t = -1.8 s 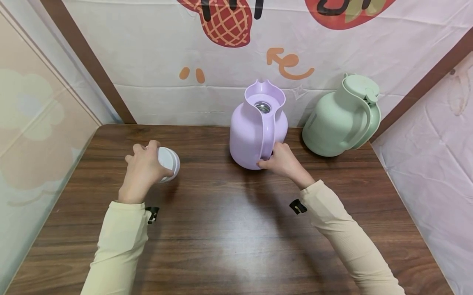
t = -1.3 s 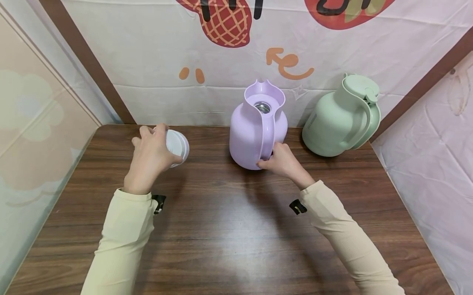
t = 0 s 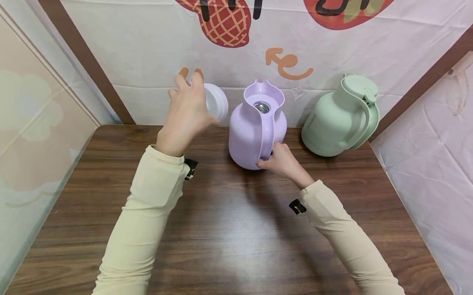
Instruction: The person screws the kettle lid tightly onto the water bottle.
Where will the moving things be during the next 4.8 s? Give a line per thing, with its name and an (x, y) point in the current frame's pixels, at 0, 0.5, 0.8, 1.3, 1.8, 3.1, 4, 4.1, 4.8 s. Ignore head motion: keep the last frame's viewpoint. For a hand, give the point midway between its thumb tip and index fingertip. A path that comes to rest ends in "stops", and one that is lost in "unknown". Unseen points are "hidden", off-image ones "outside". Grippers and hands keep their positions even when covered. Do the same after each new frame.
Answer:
lilac and white kettle lid: (211, 101) (225, 91) (232, 86) (249, 76) (262, 74) (268, 85) (268, 87) stops
left hand: (198, 99) (212, 95) (219, 88) (236, 77) (250, 75) (255, 84) (256, 87) (256, 86) (262, 82)

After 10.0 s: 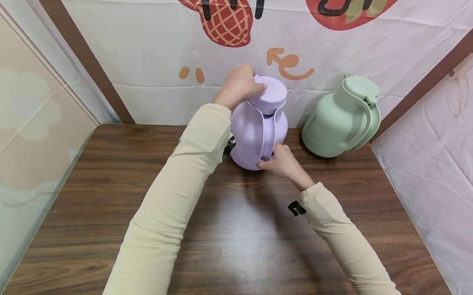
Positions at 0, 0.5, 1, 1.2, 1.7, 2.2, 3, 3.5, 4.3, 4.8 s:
left hand: (250, 85) (256, 96) (257, 96) (255, 94) (252, 95) (249, 91) (244, 95) (250, 92) (248, 97) (255, 93)

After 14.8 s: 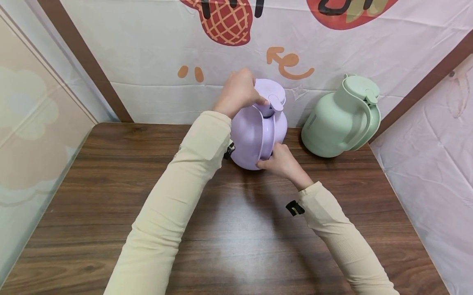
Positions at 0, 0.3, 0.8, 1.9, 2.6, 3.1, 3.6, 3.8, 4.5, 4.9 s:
left hand: (250, 99) (253, 100) (250, 93) (252, 100) (243, 101) (238, 94) (235, 90) (237, 89) (246, 93) (250, 93)

